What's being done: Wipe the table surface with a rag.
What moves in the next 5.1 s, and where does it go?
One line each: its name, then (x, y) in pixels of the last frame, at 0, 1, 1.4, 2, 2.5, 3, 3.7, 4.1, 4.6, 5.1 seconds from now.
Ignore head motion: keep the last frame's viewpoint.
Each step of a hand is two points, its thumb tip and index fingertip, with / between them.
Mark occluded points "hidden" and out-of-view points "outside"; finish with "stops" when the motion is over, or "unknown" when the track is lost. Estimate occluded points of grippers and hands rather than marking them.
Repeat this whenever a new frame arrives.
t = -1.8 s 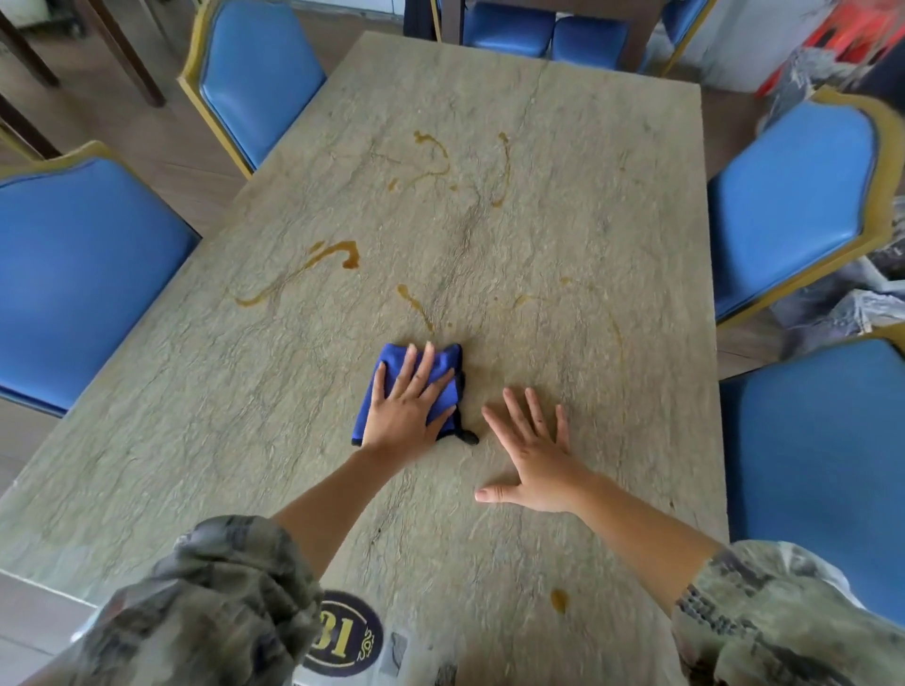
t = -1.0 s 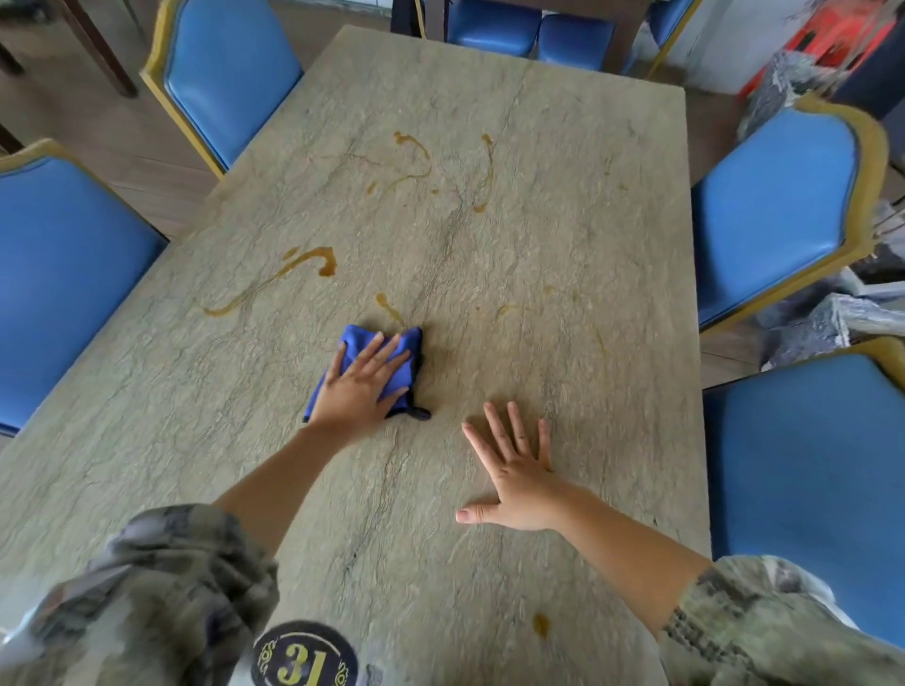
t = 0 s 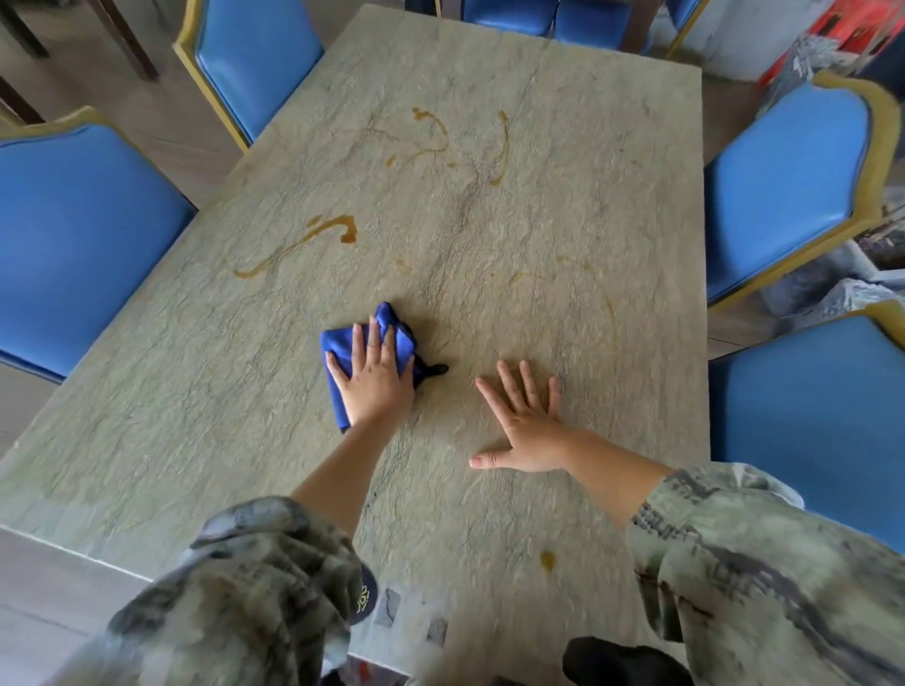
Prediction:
blue rag with black trim: (371, 362) (495, 583) (497, 540) (553, 556) (574, 630) (462, 551) (541, 527) (591, 624) (645, 647) (591, 561)
left hand: (408, 356)/(388, 327) (538, 575)/(500, 534) (536, 527)/(505, 491) (604, 547)/(560, 501) (619, 611)/(565, 571) (502, 533)/(462, 499) (581, 515)/(542, 482) (628, 594)/(572, 572) (679, 611)/(623, 593) (572, 571)/(521, 556)
right hand: (472, 470)/(480, 380) (611, 510)/(623, 420) (647, 550)/(653, 446) (647, 551)/(653, 447) (670, 565)/(637, 452) (675, 561)/(638, 448) (673, 557)/(637, 449) (671, 565)/(631, 456) (669, 559)/(628, 450) (635, 527)/(588, 452)

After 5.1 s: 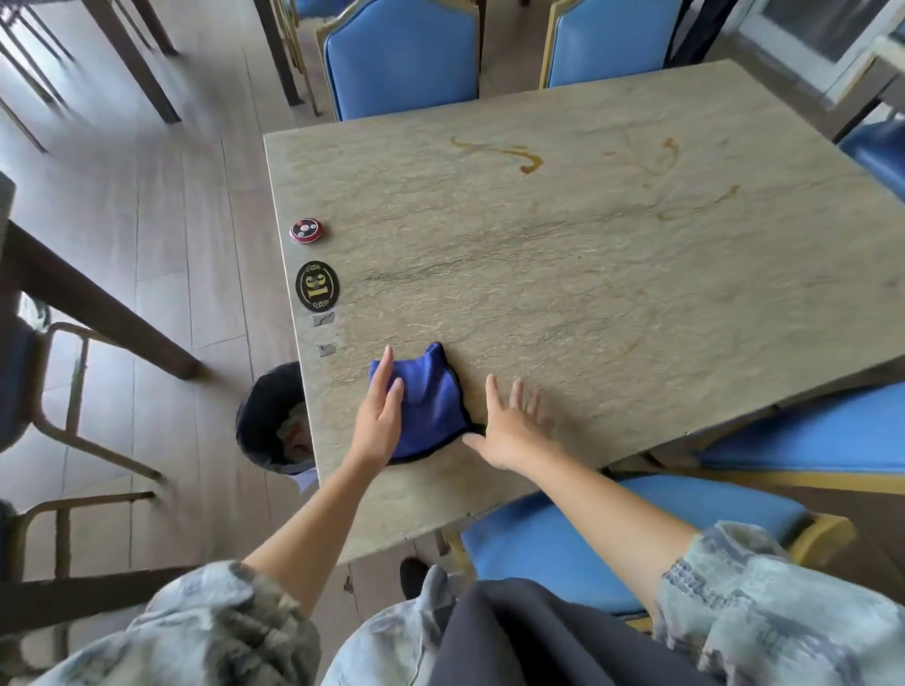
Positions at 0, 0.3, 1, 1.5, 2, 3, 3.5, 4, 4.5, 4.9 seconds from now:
blue rag with black trim: (419, 403) (418, 411) (539, 365) (556, 414) (603, 391) (704, 339) (695, 379) (682, 336) (645, 271) (617, 319)
left hand: (401, 383)/(392, 353) (343, 450)/(341, 416) (416, 441)/(392, 416) (442, 417)/(404, 404) (514, 399)/(477, 380) (560, 384)/(524, 360) (558, 389)/(526, 360) (559, 375)/(527, 357) (525, 387)/(479, 378) (498, 392)/(454, 384)
right hand: (465, 435)/(494, 375) (384, 431)/(395, 380) (534, 401)/(533, 367) (561, 446)/(533, 428) (594, 430)/(571, 397) (678, 357)/(672, 329) (676, 403)/(660, 368) (653, 352)/(654, 317) (623, 277)/(624, 253) (611, 347)/(585, 323)

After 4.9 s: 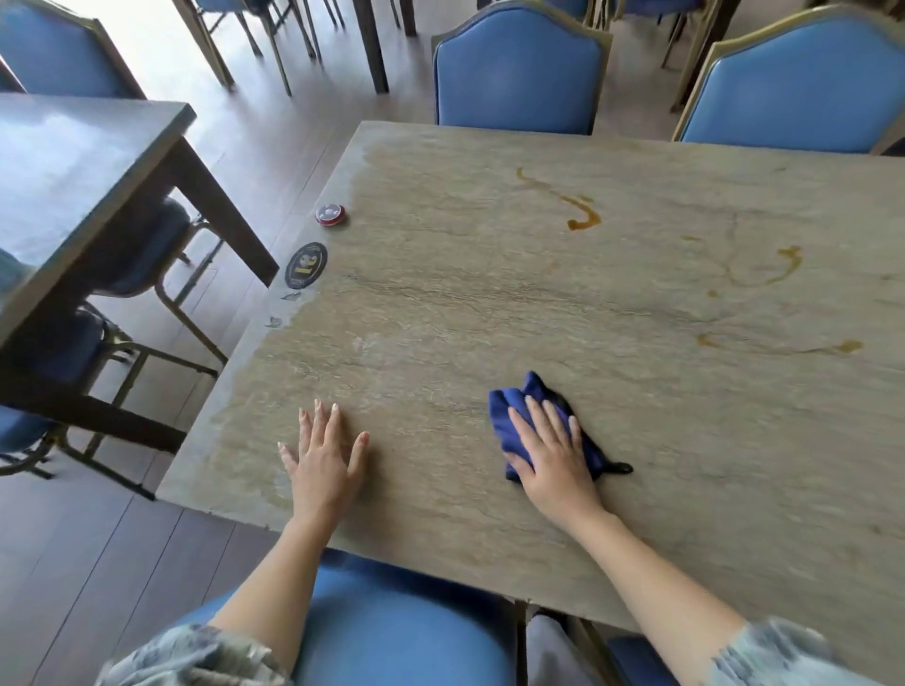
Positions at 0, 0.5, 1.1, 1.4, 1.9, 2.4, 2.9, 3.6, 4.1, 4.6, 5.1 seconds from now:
blue rag with black trim: (542, 429) (488, 360) (394, 342) (430, 369) (553, 401) (695, 462) (653, 435) (664, 472) (667, 549) (473, 510) (645, 566)
left hand: (363, 434)/(336, 405) (361, 419)/(333, 395) (335, 419)/(335, 395) (333, 425)/(335, 396) (412, 426)/(393, 390) (549, 438)/(522, 392) (555, 437)/(526, 392) (525, 484)/(544, 441) (450, 472)/(440, 427) (394, 468)/(380, 425) (540, 490)/(531, 439)
right hand: (507, 454)/(512, 415) (445, 379)/(457, 344) (360, 366)/(366, 330) (406, 394)/(403, 362) (517, 420)/(527, 382) (659, 489)/(663, 449) (615, 462)/(618, 421) (623, 480)/(640, 438) (642, 586)/(631, 525) (434, 552)/(445, 485) (627, 621)/(608, 541)

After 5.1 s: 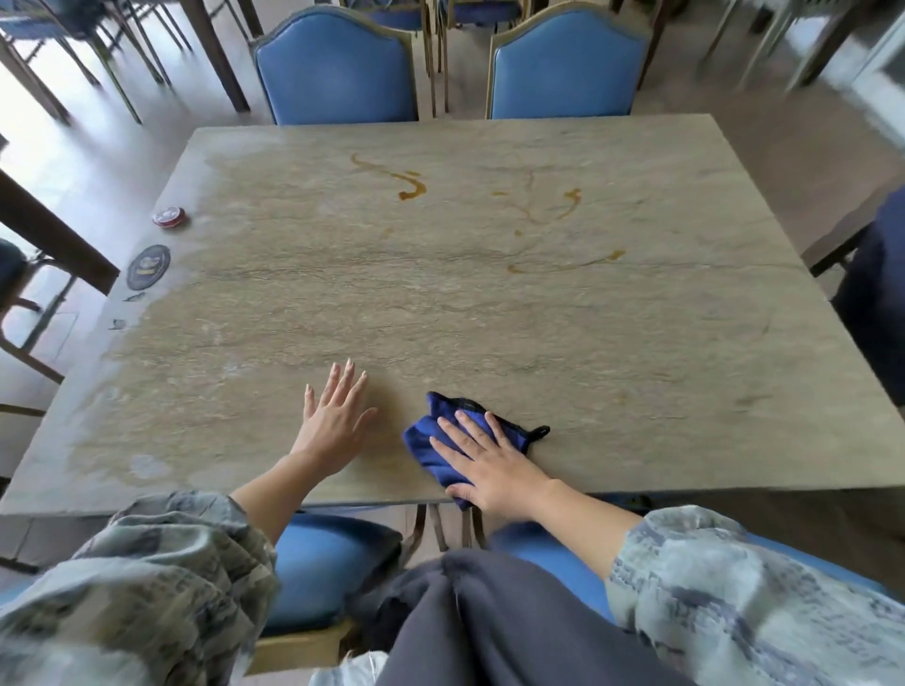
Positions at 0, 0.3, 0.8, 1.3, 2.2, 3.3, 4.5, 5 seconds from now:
blue rag with black trim: (462, 443) (646, 431) (727, 386) (623, 402) (726, 378) (685, 399) (796, 362) (848, 383)
left hand: (374, 407)/(364, 369) (510, 415)/(497, 375) (575, 415)/(545, 381) (570, 413)/(543, 377) (577, 412)/(545, 377) (569, 411)/(544, 376) (720, 401)/(658, 378) (709, 398)/(660, 380)
right hand: (449, 486)/(436, 434) (636, 470)/(620, 421) (691, 397)/(704, 362) (606, 430)/(596, 386) (703, 402)/(693, 368) (654, 426)/(649, 383) (771, 387)/(757, 349) (850, 421)/(812, 383)

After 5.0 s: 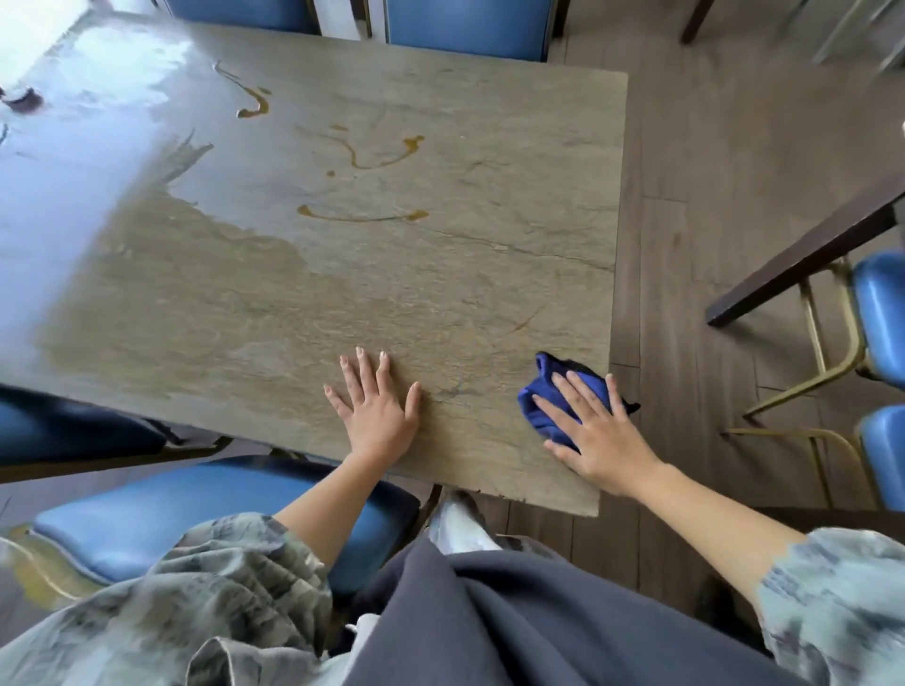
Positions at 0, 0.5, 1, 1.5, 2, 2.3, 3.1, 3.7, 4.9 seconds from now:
blue rag with black trim: (568, 403) (517, 404) (557, 314) (542, 304) (499, 320) (468, 296) (552, 272) (564, 208) (417, 263)
left hand: (415, 384)/(382, 354) (415, 383)/(381, 353) (505, 410)/(456, 400) (515, 410)/(458, 403) (513, 409)/(454, 400) (498, 393)/(457, 393) (582, 254)/(549, 242) (600, 201)/(577, 188) (448, 242)/(418, 236)
right hand: (547, 442)/(540, 396) (502, 455)/(479, 417) (530, 345)/(513, 311) (530, 339)/(502, 312) (516, 348)/(473, 336) (470, 337)/(437, 310) (551, 149)/(527, 147) (553, 126)/(533, 126) (434, 178)/(413, 168)

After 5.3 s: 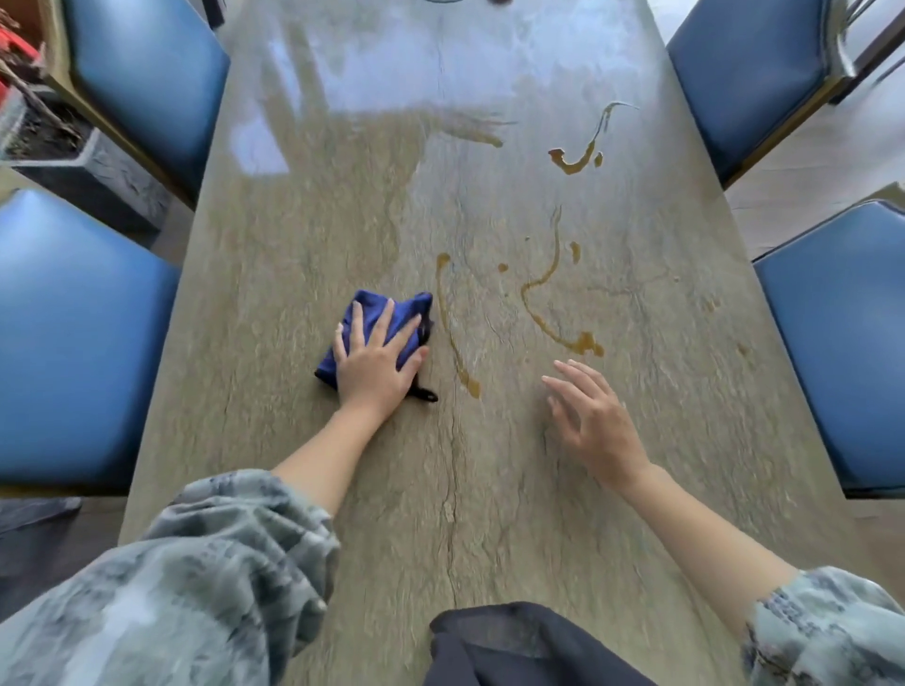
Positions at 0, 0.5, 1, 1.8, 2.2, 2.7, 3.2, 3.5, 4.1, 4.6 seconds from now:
blue rag with black trim: (376, 342) (503, 436) (631, 490) (606, 535) (523, 543) (676, 591) (720, 518) (815, 550) (792, 536) (766, 507)
left hand: (424, 350)/(415, 319) (532, 460)/(535, 426) (680, 505)/(665, 465) (648, 558)/(629, 508) (572, 530)/(536, 493) (742, 606)/(700, 548) (788, 520)/(727, 471) (814, 553)/(794, 506) (696, 587)/(659, 559) (702, 579)/(657, 558)
right hand: (554, 400)/(547, 380) (677, 430)/(666, 406) (720, 444)/(695, 412) (730, 457)/(701, 421) (749, 534)/(718, 495) (835, 573)/(802, 530) outside/(875, 498) (874, 528)/(833, 497) (770, 566)/(731, 535) (740, 550)/(706, 481)

